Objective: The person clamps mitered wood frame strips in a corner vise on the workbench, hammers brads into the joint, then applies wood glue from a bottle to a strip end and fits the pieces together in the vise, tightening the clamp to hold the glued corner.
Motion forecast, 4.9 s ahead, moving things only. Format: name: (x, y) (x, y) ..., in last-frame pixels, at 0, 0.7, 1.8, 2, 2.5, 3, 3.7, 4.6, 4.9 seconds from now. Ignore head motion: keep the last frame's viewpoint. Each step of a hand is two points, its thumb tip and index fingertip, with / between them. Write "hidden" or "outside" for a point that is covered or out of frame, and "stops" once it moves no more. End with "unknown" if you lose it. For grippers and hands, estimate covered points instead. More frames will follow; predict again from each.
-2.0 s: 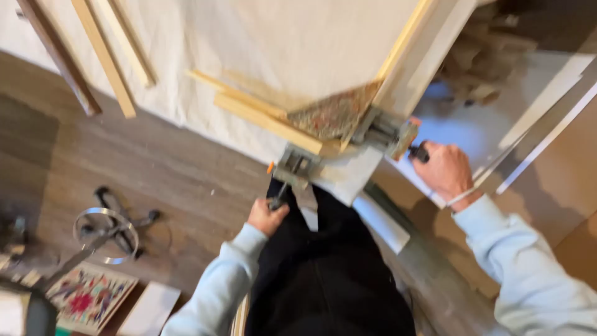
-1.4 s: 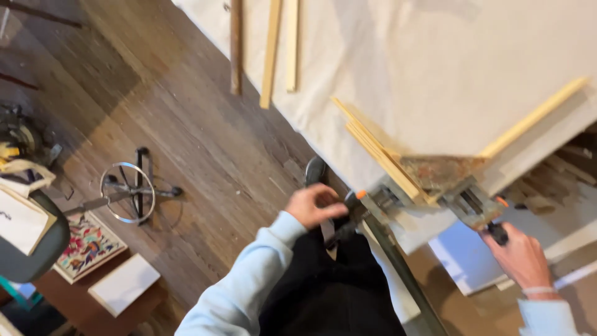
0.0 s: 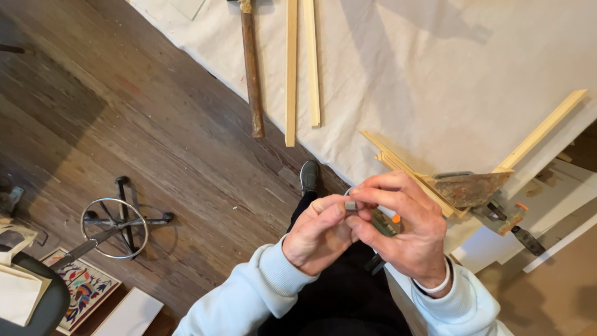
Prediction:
small metal V-nail: (351, 205) (368, 250) outside outside outside outside hidden outside outside
left hand: (337, 208)/(360, 204) (352, 249)/(359, 246) outside outside outside outside outside outside outside
right hand: (352, 215)/(360, 190) (366, 254)/(377, 241) outside outside outside outside outside outside outside

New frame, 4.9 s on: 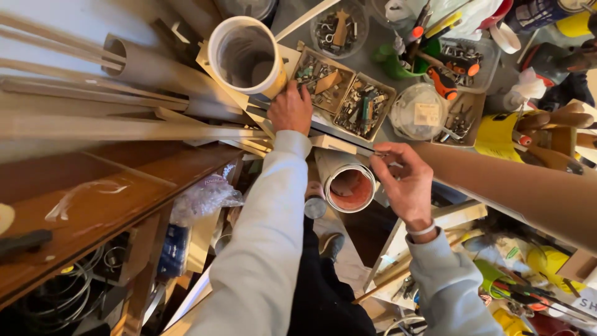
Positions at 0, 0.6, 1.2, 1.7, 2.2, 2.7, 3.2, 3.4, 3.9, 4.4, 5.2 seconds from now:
small metal V-nail: (378, 153) (368, 158) (368, 136) (366, 116) hidden hidden hidden hidden hidden hidden hidden
small metal V-nail: hidden hidden hidden (324, 93) (318, 126) (310, 153) outside outside outside outside outside
left hand: (304, 86)/(296, 89) (301, 84)/(296, 80) (302, 85)/(298, 82) (322, 102)/(318, 93) (314, 132)/(312, 124) (307, 161)/(303, 151) outside outside outside outside outside
right hand: (374, 160)/(377, 149) (365, 166)/(366, 153) (366, 143)/(369, 133) (363, 124)/(367, 113) (344, 104)/(345, 91) (365, 115)/(366, 93) outside outside outside outside outside

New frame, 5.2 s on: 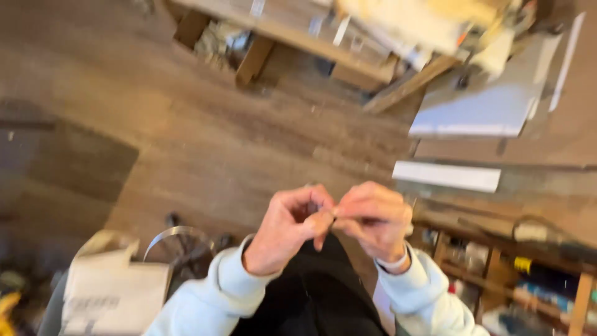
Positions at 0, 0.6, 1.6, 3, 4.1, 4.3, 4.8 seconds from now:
hammer with wooden handle: hidden outside outside outside (513, 1) outside outside
small metal V-nail: (334, 215) hidden outside outside outside outside hidden
small metal V-nail: hidden (442, 30) outside (380, 17) (495, 31) stops
left hand: (334, 217)/(335, 221) (395, 2)/(393, 3) outside (379, 18)/(377, 16) (488, 38)/(493, 30) stops
right hand: (338, 229)/(344, 215) (440, 39)/(446, 32) outside outside (499, 34)/(512, 29) (502, 31)/(513, 26) (499, 29)/(508, 23)

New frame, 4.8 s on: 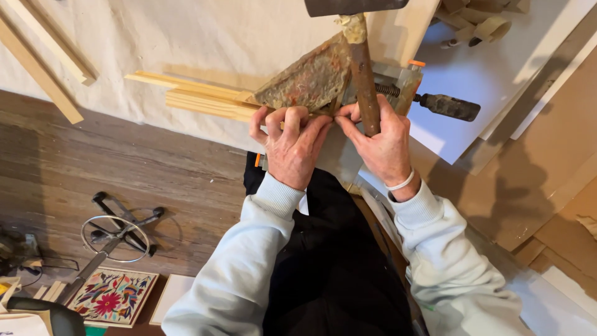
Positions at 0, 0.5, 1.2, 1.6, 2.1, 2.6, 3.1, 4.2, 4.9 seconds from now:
hammer with wooden handle: (361, 61) (354, 72) (425, 135) (410, 181) (389, 175) (368, 173) (367, 173) (397, 188) (431, 197)
left hand: (327, 126)/(323, 118) (327, 127)/(324, 119) (328, 127)/(326, 127) (326, 128)/(325, 127) (329, 128)/(324, 127) (329, 129)/(325, 124) (329, 129)/(325, 125) (330, 130)/(327, 71) (327, 130)/(324, 71)
right hand: (340, 117)/(354, 112) (340, 115)/(357, 113) (386, 162)/(400, 164) (392, 201)/(402, 201) (397, 216)/(409, 190) (382, 216)/(390, 185) (381, 213)/(391, 185) (398, 234)/(403, 214) (405, 238)/(408, 222)

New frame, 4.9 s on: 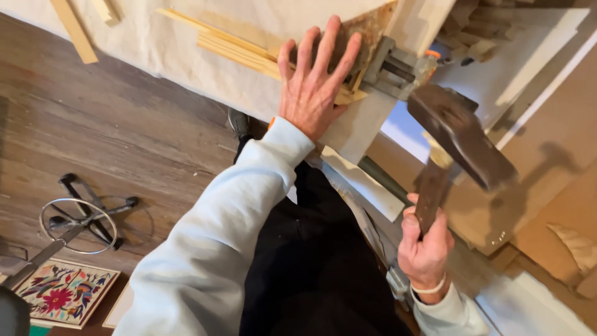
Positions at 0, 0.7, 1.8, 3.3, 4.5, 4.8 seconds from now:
hammer with wooden handle: (437, 173) (471, 190) (439, 141) outside stops
black vise screw handle: hidden hidden hidden (291, 166) (275, 168) (274, 181)
black vise screw handle: (462, 101) (462, 101) hidden (456, 102) (446, 108) (454, 113)
left hand: (342, 104)/(356, 34) (347, 108)/(357, 41) (345, 107)/(357, 35) (305, 170)/(294, 165) (293, 172)/(275, 184) (288, 186)/(276, 173)
right hand: (407, 213)/(412, 198) (411, 215)/(416, 199) (422, 196)/(425, 182) (447, 124)/(447, 110) (421, 111)/(439, 101) (462, 105)/(448, 134)

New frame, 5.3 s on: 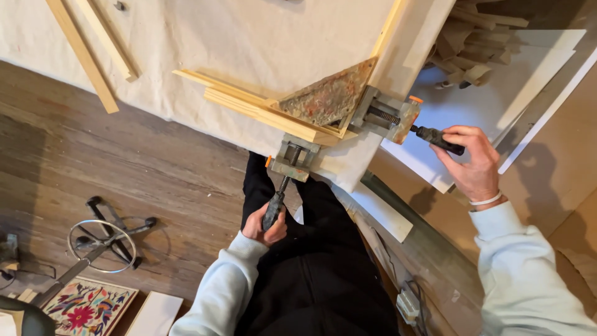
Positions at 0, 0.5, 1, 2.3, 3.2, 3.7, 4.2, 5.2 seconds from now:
rusty triangular plate: (334, 98) (334, 98) (334, 98) (304, 49) (326, 30) stops
mitered pale wood frame strip: (250, 98) (250, 98) (250, 98) (250, 98) (99, 120) outside outside outside
mitered pale wood frame strip: (383, 39) (383, 39) (383, 39) (383, 39) (319, 49) outside outside outside
left hand: (272, 202)/(280, 218) (272, 214)/(271, 208) (266, 200)/(253, 186) (299, 82)/(285, 27) (189, 119)/(143, 44) unknown
right hand: (429, 154)/(442, 135) (446, 143)/(437, 142) (428, 155)/(456, 130) (424, 101)/(437, 88) (385, 29)/(369, 32) outside unknown

